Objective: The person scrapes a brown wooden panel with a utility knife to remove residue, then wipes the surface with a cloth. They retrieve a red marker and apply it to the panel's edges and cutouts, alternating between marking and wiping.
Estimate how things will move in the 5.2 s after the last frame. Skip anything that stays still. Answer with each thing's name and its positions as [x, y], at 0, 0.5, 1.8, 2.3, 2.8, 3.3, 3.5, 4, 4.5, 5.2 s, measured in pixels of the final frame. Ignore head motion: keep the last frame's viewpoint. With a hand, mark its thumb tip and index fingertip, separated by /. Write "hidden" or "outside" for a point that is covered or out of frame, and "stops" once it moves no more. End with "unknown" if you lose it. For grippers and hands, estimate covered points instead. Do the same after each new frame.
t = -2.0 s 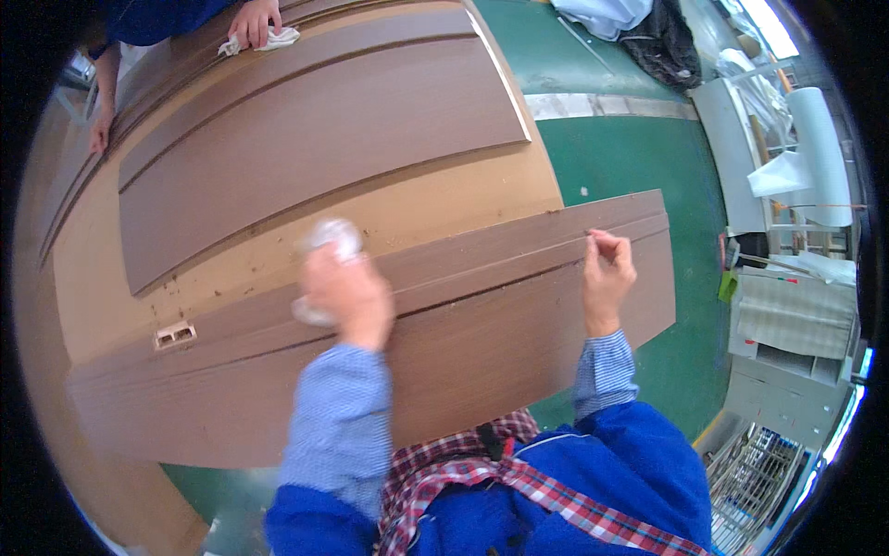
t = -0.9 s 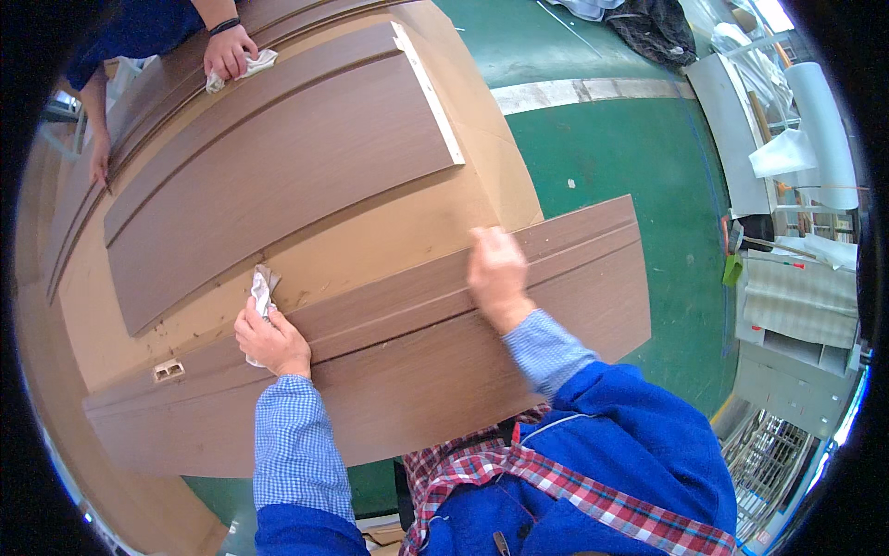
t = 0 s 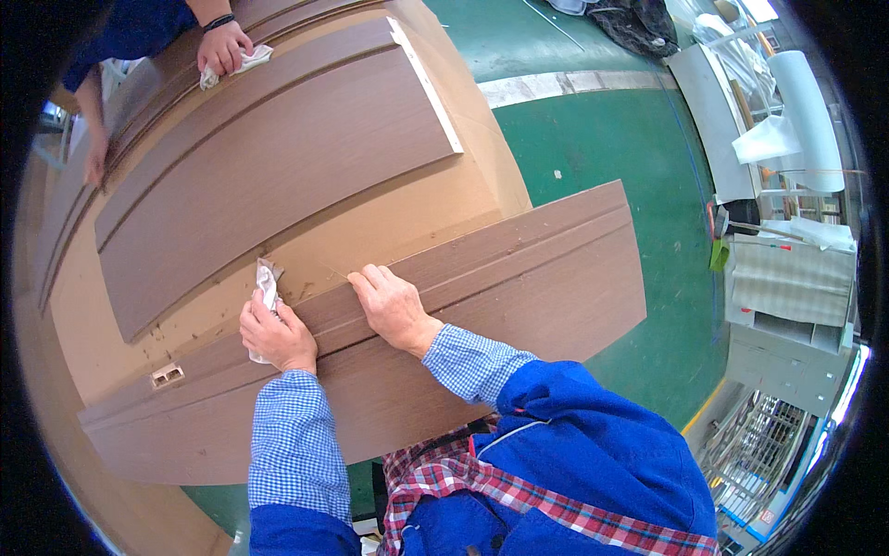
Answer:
white wiping cloth: [265, 292] [267, 295] [263, 292] [257, 294] [249, 296] stops
utility knife blade: hidden hidden hidden hidden [614, 159] [615, 161] [610, 154] [596, 162] [580, 171] [598, 167]
left hand: [279, 304]/[256, 291] [280, 307]/[258, 292] [270, 304]/[251, 291] [263, 308]/[243, 294] [255, 310]/[238, 296] stops
right hand: [377, 279]/[371, 270] [498, 230]/[497, 221] [423, 255]/[423, 250] [552, 197]/[554, 197] [612, 176]/[611, 174] [622, 181]/[621, 181] [620, 174]/[621, 173] [523, 223]/[521, 216] [588, 191]/[588, 190] [600, 183]/[597, 183]

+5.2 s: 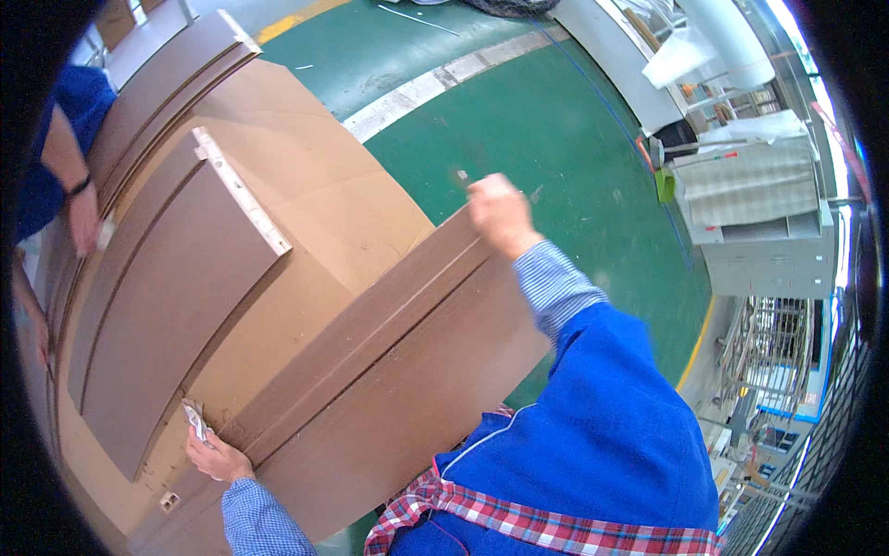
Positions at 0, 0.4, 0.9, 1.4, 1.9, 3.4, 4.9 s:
utility knife blade: [464, 179] [509, 164] [510, 164] [490, 168] [479, 166] [434, 197] hidden
right hand: [470, 197]/[469, 196] [504, 181]/[503, 179] [503, 185]/[502, 185] [499, 182]/[499, 179] [489, 186]/[490, 184] [465, 205]/[465, 201] [359, 303]/[354, 296]

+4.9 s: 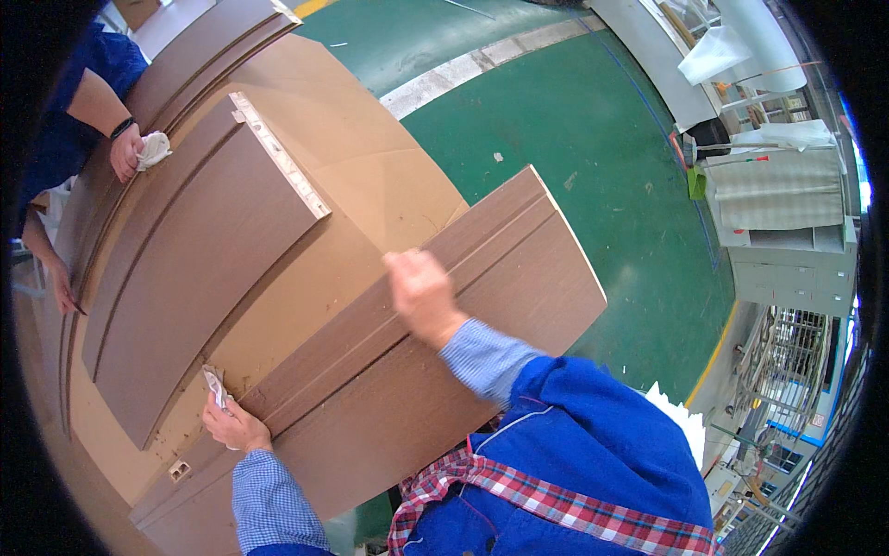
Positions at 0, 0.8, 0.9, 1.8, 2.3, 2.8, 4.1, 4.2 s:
white wiping cloth: [215, 389] [219, 387] [219, 388] [219, 392] [218, 392] [218, 392] [443, 302] [423, 321]
utility knife blade: hidden [429, 231] [450, 271] [465, 272] [466, 266] [469, 264] [586, 216] [582, 222]
left hand: [226, 400]/[209, 393] [228, 398]/[211, 391] [228, 400]/[211, 392] [226, 405]/[210, 396] [227, 405]/[210, 397] [227, 405]/[211, 396] [447, 321]/[448, 305] [423, 341]/[421, 326]
right hand: [398, 272]/[393, 264] [408, 255]/[418, 248] [427, 259]/[436, 257] [426, 259]/[438, 267] [429, 254]/[440, 261] [432, 252]/[442, 258] [555, 203]/[556, 221] [545, 209]/[548, 226]

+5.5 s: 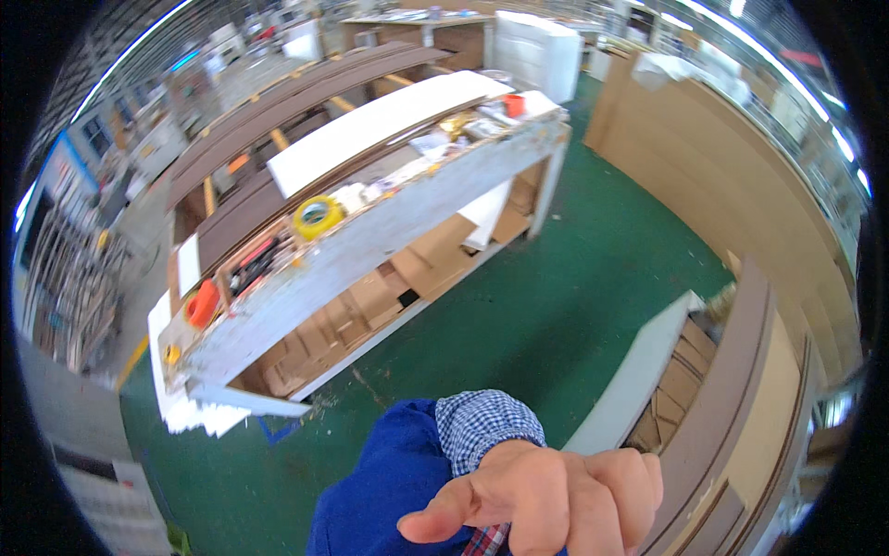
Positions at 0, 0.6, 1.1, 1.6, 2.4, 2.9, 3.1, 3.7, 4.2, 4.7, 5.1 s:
left hand: [410, 538]/outside [572, 522]/[665, 497] [644, 403]/[718, 364] [521, 137]/[570, 111] [541, 44]/[563, 23] [624, 43]/[634, 33] [629, 40]/[635, 35] [622, 52]/[627, 52] [606, 45]/[605, 44] [602, 37]/[602, 37] [606, 19]/[602, 20]
right hand: [622, 489]/[628, 488] [606, 407]/[610, 403] [603, 388]/[606, 384] [587, 364]/[591, 363] [582, 283]/[584, 285] [635, 228]/[638, 231] [628, 212]/[630, 215] [654, 199]/[656, 204] [614, 100]/[614, 102] [580, 54]/[581, 57] [590, 57]/[589, 59]

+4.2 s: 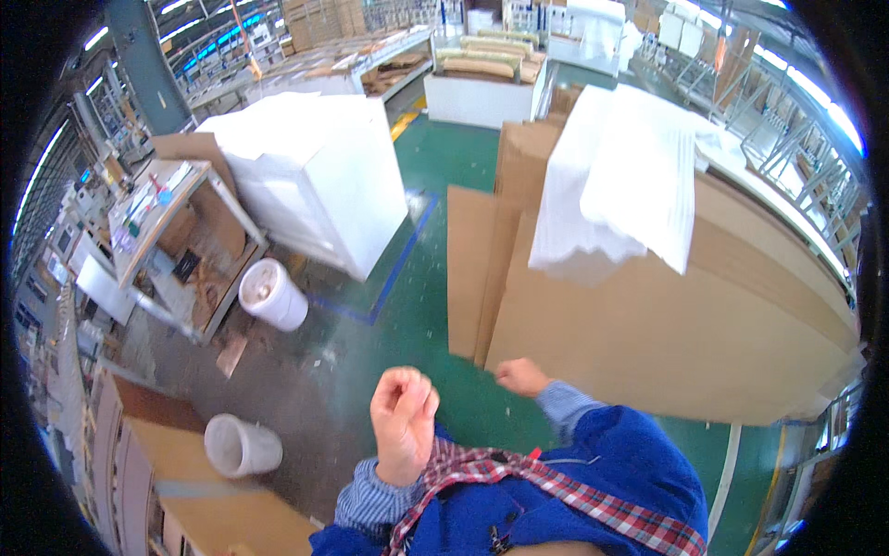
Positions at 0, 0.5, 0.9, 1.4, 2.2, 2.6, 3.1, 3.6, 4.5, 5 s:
left hand: [419, 387]/[410, 380] [410, 173]/[410, 168] [417, 63]/[405, 70] [386, 26]/[395, 26] [406, 4]/[407, 5] [396, 7]/[400, 8] [398, 8]/[398, 9] [400, 3]/[406, 2] outside outside
right hand: [503, 383]/[504, 381] [380, 208]/[386, 212] [417, 157]/[417, 159] [434, 147]/[436, 149] [488, 129]/[491, 131] [429, 83]/[431, 85] [443, 100]/[445, 102] [420, 58]/[421, 60] [465, 65]/[467, 67] [468, 39]/[469, 41]

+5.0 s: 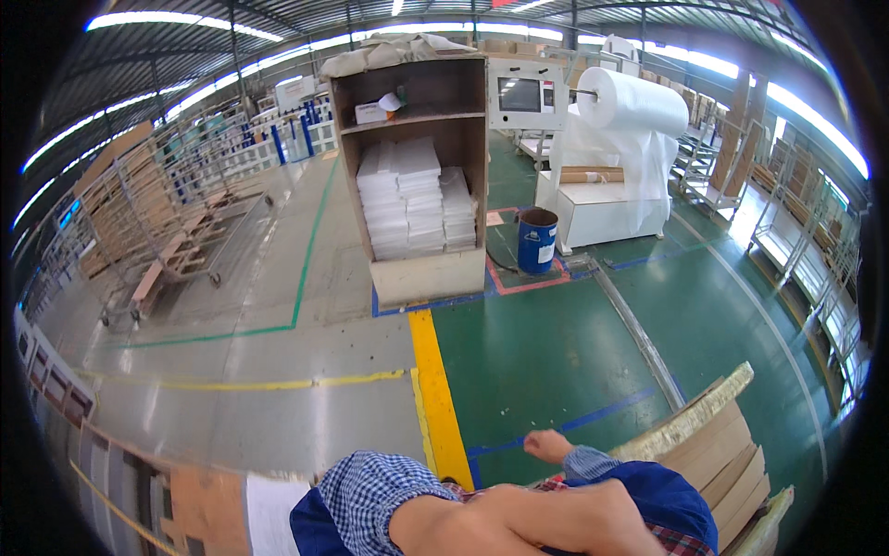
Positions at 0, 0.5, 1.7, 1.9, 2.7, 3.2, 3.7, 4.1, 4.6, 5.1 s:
red marker: hidden hidden hidden hidden hidden hidden hidden hidden [378, 108] [402, 96]
left hand: outside [463, 175]/[461, 176] [363, 101]/[365, 93] [368, 101]/[362, 95] [347, 112]/[349, 115] [350, 108]/[351, 110] [351, 110]/[351, 111] [358, 100]/[358, 103] [361, 104]/[359, 105] [352, 103]/[349, 101]
right hand: [529, 450]/[531, 447] [556, 411]/[561, 415] [396, 116]/[395, 115] [387, 101]/[381, 93] [384, 109]/[379, 109] [384, 108]/[379, 108] [384, 109]/[379, 109] [383, 110]/[378, 111] [380, 98]/[376, 96] [410, 101]/[418, 100]

